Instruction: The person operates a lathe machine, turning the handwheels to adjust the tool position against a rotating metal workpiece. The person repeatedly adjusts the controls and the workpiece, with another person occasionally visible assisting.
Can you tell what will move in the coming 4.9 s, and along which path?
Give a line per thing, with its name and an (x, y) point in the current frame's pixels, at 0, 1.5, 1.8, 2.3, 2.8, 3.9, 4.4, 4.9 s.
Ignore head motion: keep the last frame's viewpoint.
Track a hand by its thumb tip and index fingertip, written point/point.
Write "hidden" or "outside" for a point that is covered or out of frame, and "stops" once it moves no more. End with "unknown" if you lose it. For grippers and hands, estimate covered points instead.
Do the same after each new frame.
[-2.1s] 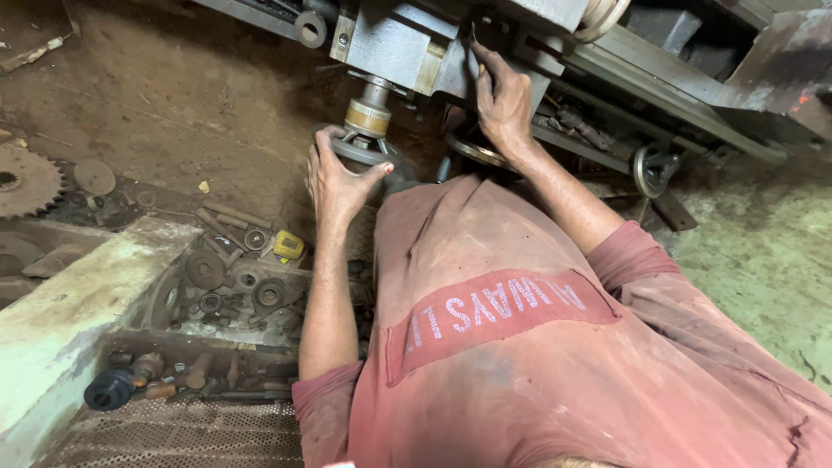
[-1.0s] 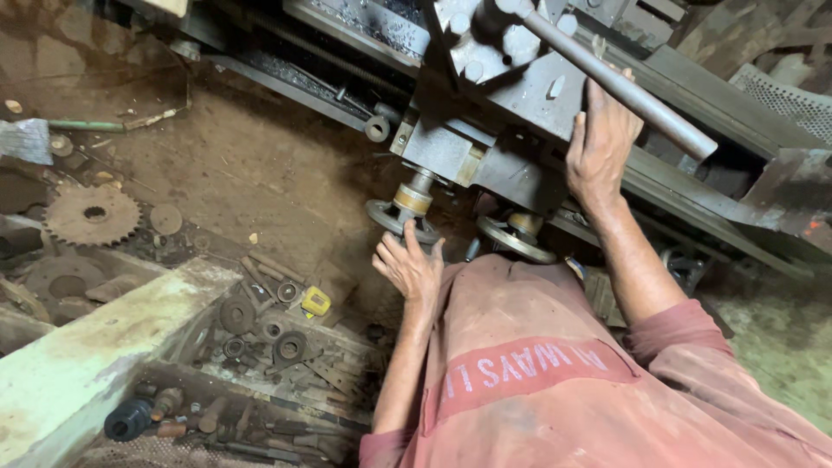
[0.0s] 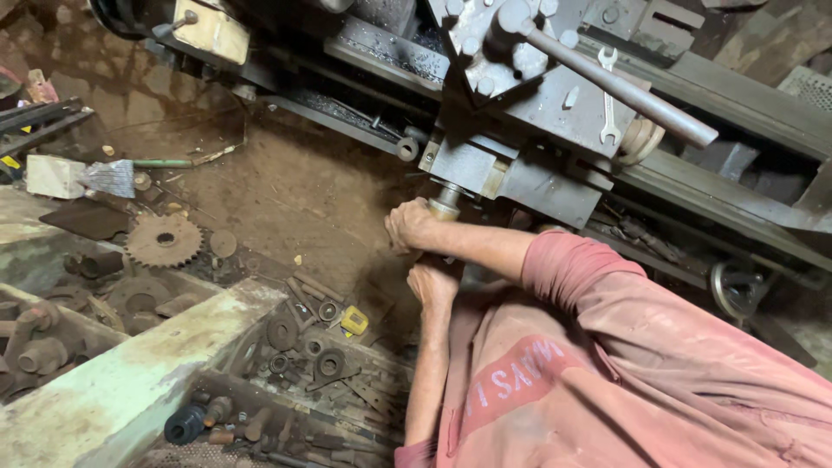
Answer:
small cross-slide handwheel: (433, 242) (437, 228) (438, 228) (438, 225) (433, 233) stops
left hand: (458, 251)/(446, 253) (452, 244)/(457, 252) (452, 236)/(464, 242) (446, 225)/(461, 228) (429, 227)/(444, 226) (405, 222)/(408, 201) (429, 245)/(417, 219) (442, 247)/(419, 217)
right hand: (390, 237)/(396, 226) (412, 232)/(396, 217) (421, 245)/(402, 224) (416, 243)/(395, 218) (389, 224)/(391, 217) (416, 247)/(394, 211) (583, 258)/(589, 251) (570, 246)/(563, 243)

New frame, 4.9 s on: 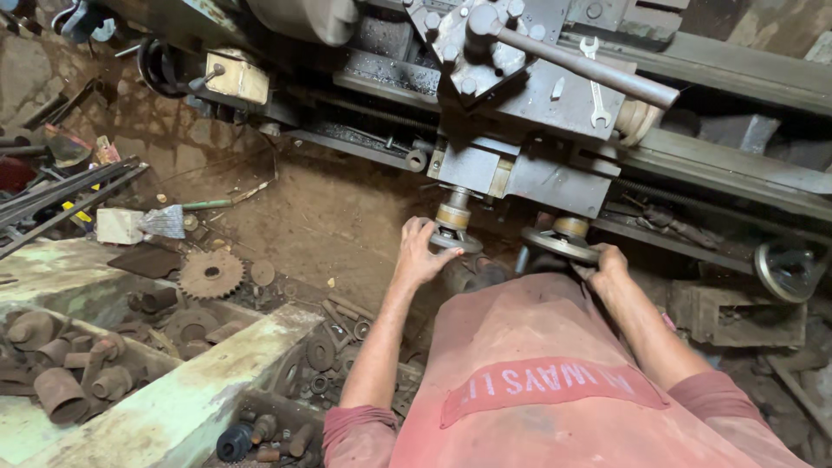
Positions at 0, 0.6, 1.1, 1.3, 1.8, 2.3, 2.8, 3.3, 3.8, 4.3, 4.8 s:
left hand: (459, 252)/(435, 225) (482, 254)/(459, 234) (417, 220)/(430, 233) (423, 225)/(431, 225) (464, 253)/(404, 237) (465, 253)/(405, 236) (476, 250)/(417, 244) (426, 260)/(415, 253) (452, 269)/(441, 270) (424, 255)/(414, 253) (425, 255)/(415, 252)
right hand: (590, 239)/(584, 237) (587, 239)/(580, 239) (580, 244)/(571, 246) (581, 245)/(572, 244) (585, 261)/(580, 244) (588, 268)/(586, 257) (589, 261)/(589, 248) (590, 267)/(589, 254) (591, 268)/(590, 255) (590, 266)/(592, 261) (587, 267)/(592, 263)

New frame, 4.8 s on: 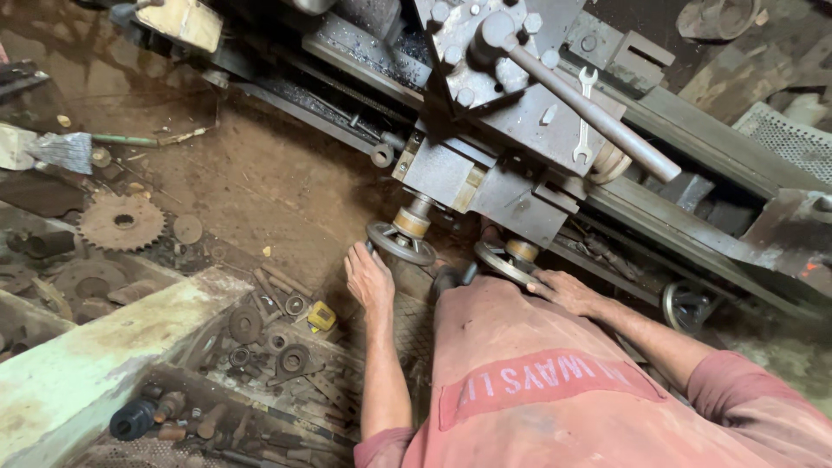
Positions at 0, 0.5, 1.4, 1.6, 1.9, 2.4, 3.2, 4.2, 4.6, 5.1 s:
left hand: (375, 251)/(365, 246) (402, 263)/(385, 253) (378, 250)/(363, 227) (381, 238)/(377, 219) (412, 237)/(398, 227) (419, 259)/(412, 266) (381, 242)/(363, 227) (357, 224)/(397, 252) (367, 255)/(350, 226) (390, 223)/(384, 222)
right hand: (528, 286)/(532, 280) (531, 289)/(537, 279) (385, 269)/(368, 231) (419, 276)/(385, 252) (395, 260)/(368, 229) (359, 227)/(352, 212) (370, 251)/(357, 227) (415, 278)/(383, 254) (389, 265)/(360, 226) (386, 252)/(366, 226)

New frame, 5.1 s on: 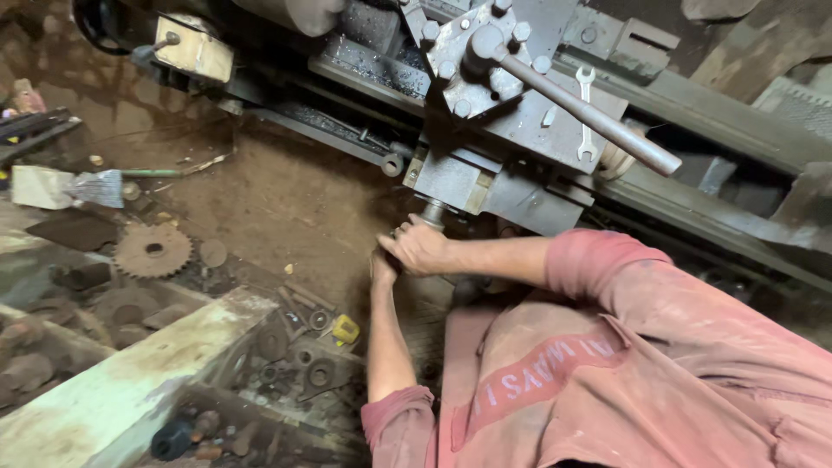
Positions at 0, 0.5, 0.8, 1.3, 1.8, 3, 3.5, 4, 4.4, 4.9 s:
left hand: (405, 231)/(400, 230) (452, 260)/(438, 258) (428, 264)/(421, 270) (418, 230)/(420, 247) (431, 270)/(425, 267) (411, 264)/(399, 263) (395, 260)/(378, 249) (408, 258)/(396, 258) (389, 248)/(382, 221) (404, 258)/(386, 226)
right hand: (403, 259)/(382, 236) (410, 266)/(381, 233) (373, 238)/(376, 224) (410, 277)/(388, 241) (461, 272)/(459, 259) (542, 282)/(549, 271) (541, 283)/(549, 274) (541, 279)/(545, 274) (539, 279)/(543, 275) (534, 280)/(544, 283)

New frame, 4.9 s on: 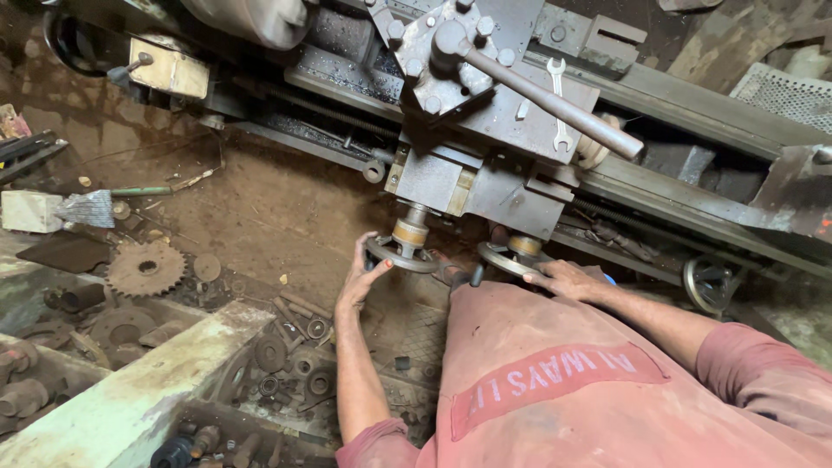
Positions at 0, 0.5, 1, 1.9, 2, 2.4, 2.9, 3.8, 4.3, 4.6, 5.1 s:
left hand: (392, 263)/(374, 232) (393, 262)/(374, 228) (417, 263)/(406, 248) (389, 267)/(356, 245) (388, 265)/(365, 239) (402, 248)/(405, 235) (445, 265)/(421, 260) (367, 234)/(395, 261) (400, 252)/(389, 234) (416, 246)/(413, 235) (434, 267)/(421, 263)
right hand: (523, 278)/(533, 280) (520, 275)/(531, 275) (524, 272)/(520, 260) (353, 234)/(341, 209) (371, 235)/(349, 210) (426, 278)/(387, 264) (390, 259)/(376, 244) (419, 272)/(376, 254) (380, 256)/(377, 241) (390, 281)/(364, 247) (380, 264)/(366, 239)

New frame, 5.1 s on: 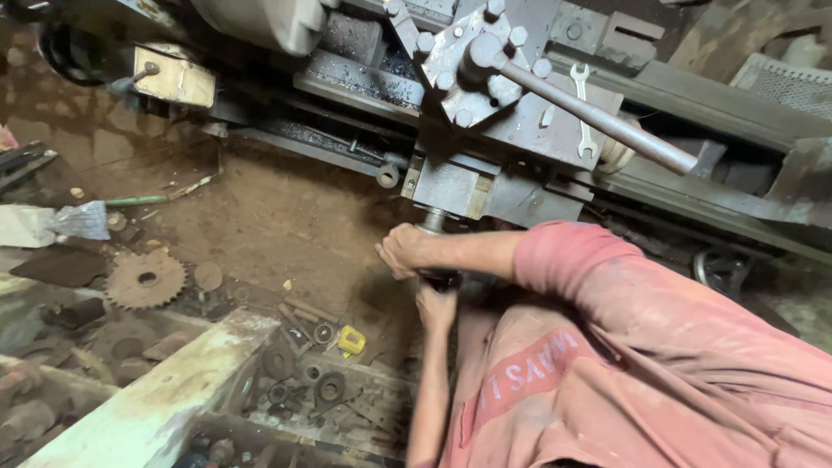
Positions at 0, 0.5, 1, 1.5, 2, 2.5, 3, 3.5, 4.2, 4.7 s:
small cross-slide handwheel: (425, 268) (417, 264) (417, 263) (420, 266) (418, 262) (412, 262) (423, 266) (418, 261) stops
left hand: (449, 270)/(434, 266) (408, 267)/(403, 267) (380, 232)/(393, 254) (456, 275)/(426, 263) (412, 265)/(421, 271) (371, 242)/(391, 256) (453, 272)/(416, 257) (399, 272)/(409, 282) (394, 277)/(386, 276) (397, 277)/(386, 277)
right hand: (394, 269)/(379, 244) (395, 262)/(389, 250) (414, 277)/(388, 252) (378, 250)/(381, 245) (402, 264)/(389, 251) (415, 278)/(381, 255) (375, 252)/(365, 234) (522, 271)/(520, 255) (542, 286)/(544, 276) (544, 282)/(552, 275)

